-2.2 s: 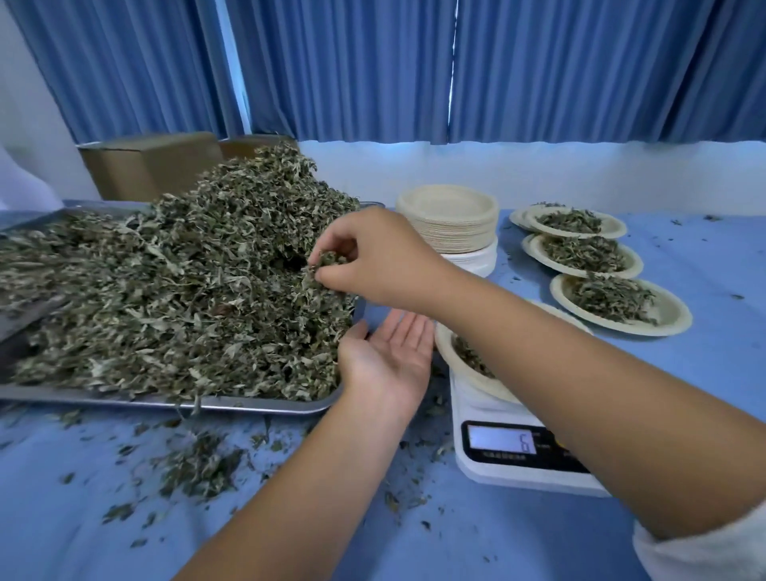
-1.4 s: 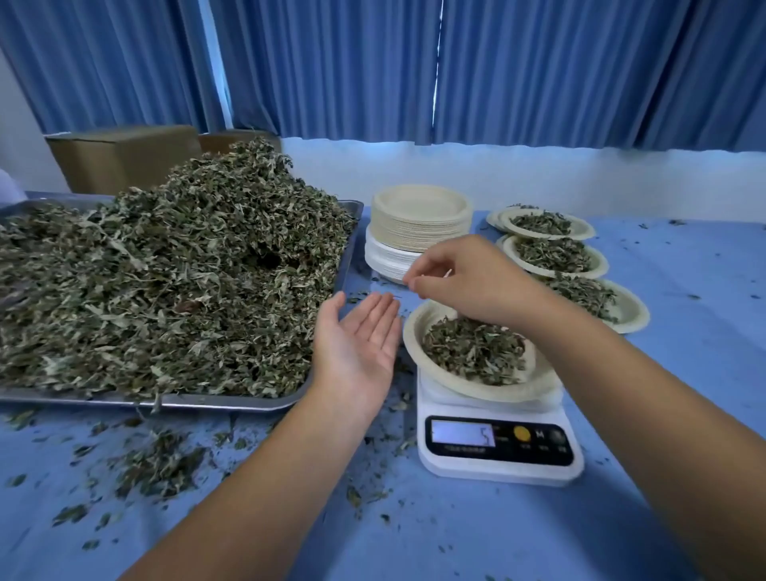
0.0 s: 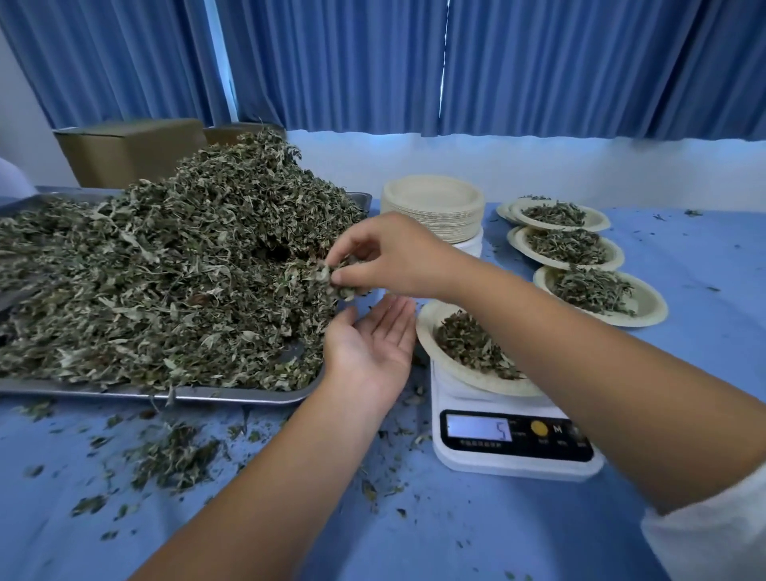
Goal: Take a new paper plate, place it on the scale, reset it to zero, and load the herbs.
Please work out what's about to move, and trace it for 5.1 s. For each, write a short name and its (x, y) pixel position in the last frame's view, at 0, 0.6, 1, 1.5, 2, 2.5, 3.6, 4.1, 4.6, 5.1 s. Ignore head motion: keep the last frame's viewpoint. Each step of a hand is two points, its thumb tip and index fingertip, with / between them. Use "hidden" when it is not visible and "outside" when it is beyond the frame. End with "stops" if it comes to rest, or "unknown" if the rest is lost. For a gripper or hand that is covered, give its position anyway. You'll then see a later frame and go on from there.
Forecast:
pinch of dried herbs: (336, 280) (506, 294) (510, 280) (510, 279) (507, 317) (507, 316) (507, 316) (513, 286) (515, 280) (450, 282)
right hand: (333, 278)/(330, 270) (492, 280)/(493, 283) (499, 266)/(505, 268) (501, 260)/(502, 266) (488, 304)/(492, 305) (491, 288)/(494, 290) (488, 304)/(487, 292) (511, 271)/(508, 273) (510, 266)/(508, 268) (456, 272)/(448, 271)

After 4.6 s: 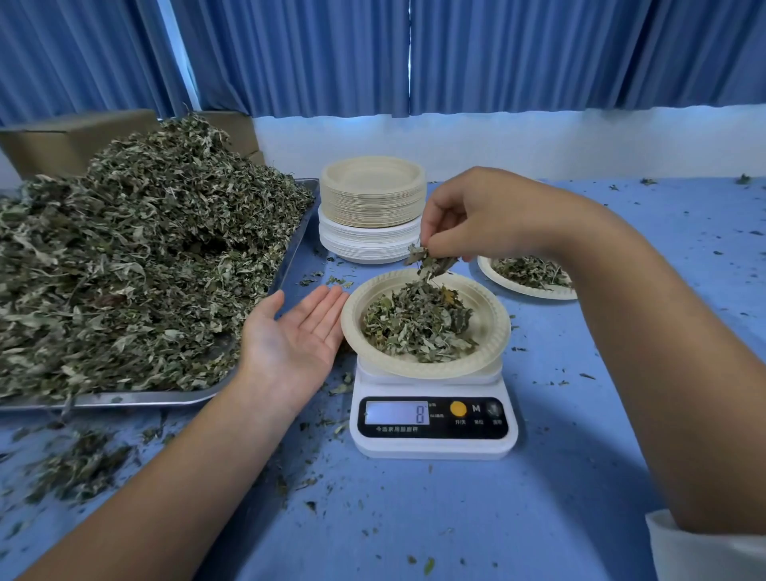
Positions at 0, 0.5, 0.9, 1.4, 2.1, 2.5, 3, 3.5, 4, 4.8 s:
pinch of dried herbs: (430, 260) (362, 265) (200, 275) hidden hidden hidden hidden hidden hidden hidden
pinch of dried herbs: hidden hidden hidden hidden (382, 313) (393, 262) (390, 262) (371, 263) hidden hidden
left hand: (289, 287)/(335, 289) (295, 298)/(338, 294) (288, 298)/(331, 292) (288, 293)/(338, 290) (286, 293)/(337, 291) (284, 291)/(337, 290) (283, 291)/(337, 289) (296, 297)/(339, 290) (288, 282)/(293, 266) (296, 292)/(334, 286)
right hand: (426, 246)/(424, 248) (371, 255)/(361, 254) (212, 270)/(205, 261) (338, 263)/(332, 270) (373, 307)/(366, 306) (384, 256)/(378, 253) (382, 254)/(379, 250) (371, 253)/(366, 254) (193, 275)/(193, 270) (416, 247)/(403, 252)

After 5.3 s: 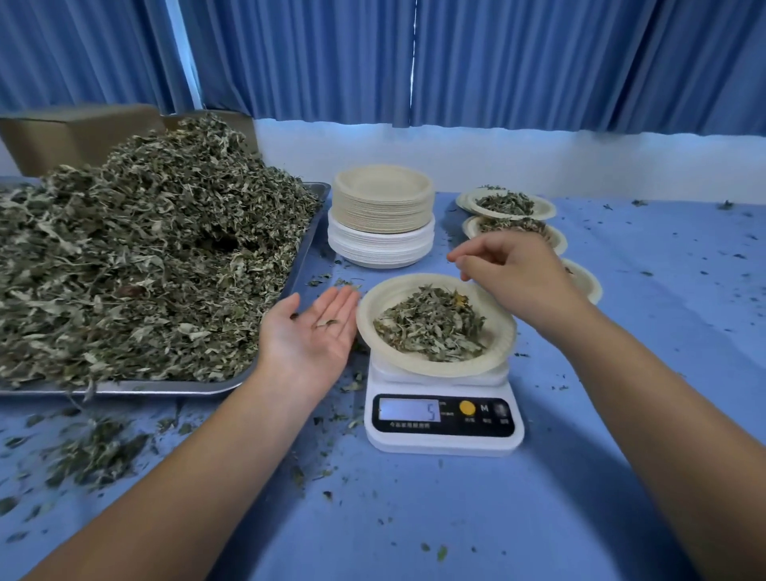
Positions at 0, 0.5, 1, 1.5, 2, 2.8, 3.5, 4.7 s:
pinch of dried herbs: hidden hidden hidden hidden (235, 293) (426, 301) (424, 273) (413, 268)
right hand: (461, 257)/(447, 257) (447, 272)/(436, 270) (383, 261)/(370, 260) (226, 346)/(209, 324) (237, 297)/(230, 288) (418, 313)/(400, 276) (431, 283)/(407, 246) (407, 275)/(392, 265)

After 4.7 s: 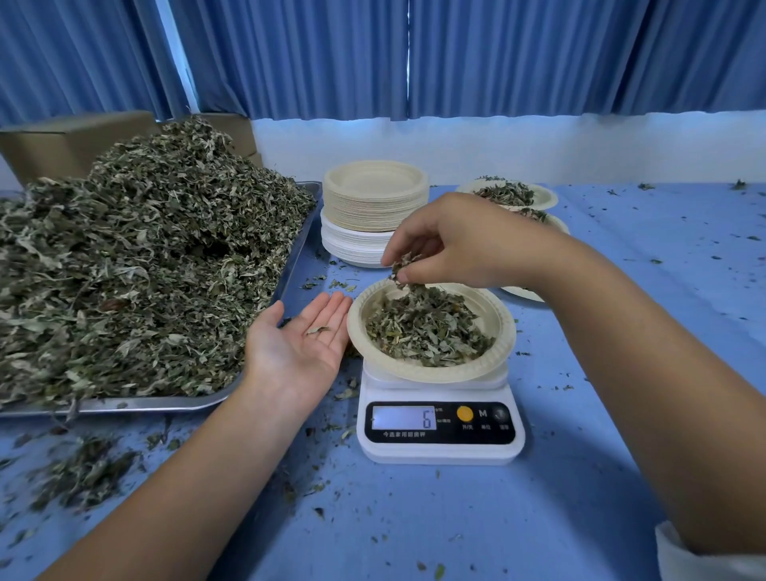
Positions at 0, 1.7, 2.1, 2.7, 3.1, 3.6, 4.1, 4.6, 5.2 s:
pinch of dried herbs: hidden hidden hidden (230, 318) (274, 272) (412, 272) (404, 284) (403, 272) hidden
left hand: (289, 294)/(338, 293) (286, 296)/(335, 295) (302, 304)/(318, 287) (303, 306)/(315, 287) (290, 302)/(335, 294) (278, 296)/(335, 294) stops
right hand: (397, 276)/(381, 266) (364, 283)/(358, 289) (239, 308)/(230, 307) (230, 309)/(224, 311) (280, 272)/(267, 267) (406, 278)/(405, 266) (395, 287)/(397, 283) (399, 272)/(399, 257) (410, 273)/(387, 284)

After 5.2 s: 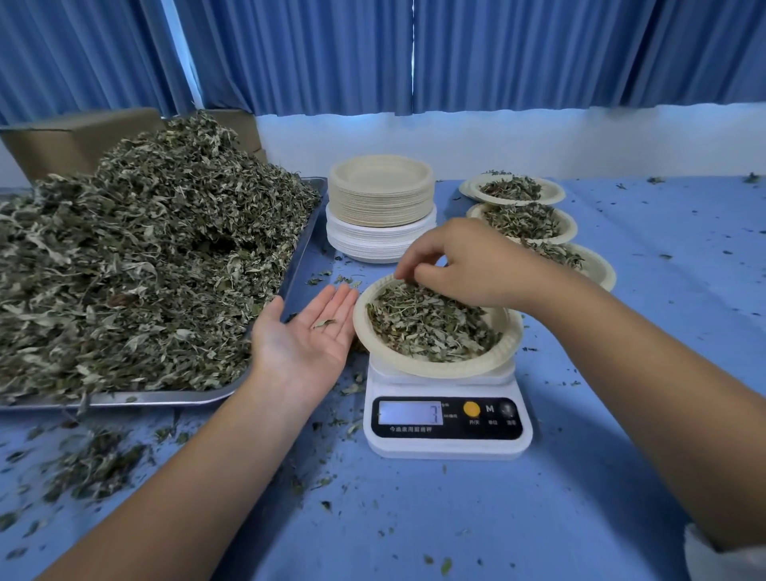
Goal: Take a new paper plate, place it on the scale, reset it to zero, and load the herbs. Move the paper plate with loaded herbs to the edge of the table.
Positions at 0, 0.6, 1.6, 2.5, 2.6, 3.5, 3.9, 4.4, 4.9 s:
beige paper plate with dried herbs: (438, 323) (438, 323) (442, 310) (572, 266) (584, 266) (686, 271) (690, 290) (685, 286) (670, 284)
left hand: (287, 289)/(344, 288) (290, 287)/(343, 286) (360, 294)/(359, 287) (507, 254)/(506, 247) (518, 253)/(517, 247) (623, 271)/(626, 254) (651, 275)/(647, 263) (640, 274)/(646, 264) (626, 266)/(627, 263)
right hand: (416, 268)/(393, 280) (416, 263)/(397, 270) (495, 280)/(504, 288) (632, 251)/(643, 244) (640, 250)/(659, 244) outside (744, 276)/(734, 279) (735, 283)/(743, 277) (727, 264)/(740, 262)

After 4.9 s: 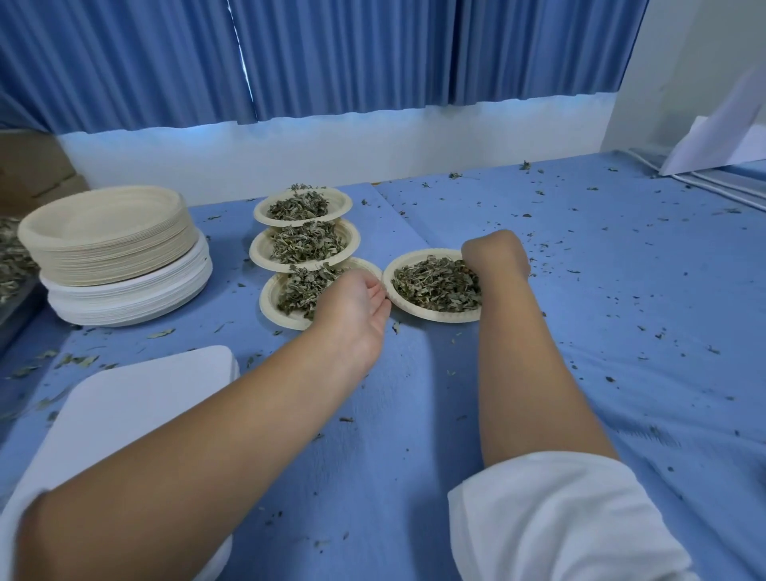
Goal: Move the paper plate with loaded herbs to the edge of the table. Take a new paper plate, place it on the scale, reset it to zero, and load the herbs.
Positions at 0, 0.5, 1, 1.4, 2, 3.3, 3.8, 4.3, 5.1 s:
empty beige paper plate: (102, 217) (102, 217) (102, 217) (85, 216) (80, 200) (88, 204) (56, 228) (115, 387) (149, 401)
left hand: (377, 284)/(385, 277) (273, 292)/(292, 276) (10, 381)/(62, 358) outside/(50, 377) outside/(44, 385) (6, 399)/(61, 382) outside/(47, 377) outside/(18, 375) (37, 397)/(35, 372)
right hand: (477, 258)/(482, 257) (302, 236)/(296, 237) (81, 258)/(98, 261) (94, 230)/(112, 239) (65, 210)/(74, 211) (99, 208)/(109, 206) (98, 247)/(99, 236) (164, 403)/(146, 387) (204, 375)/(188, 385)

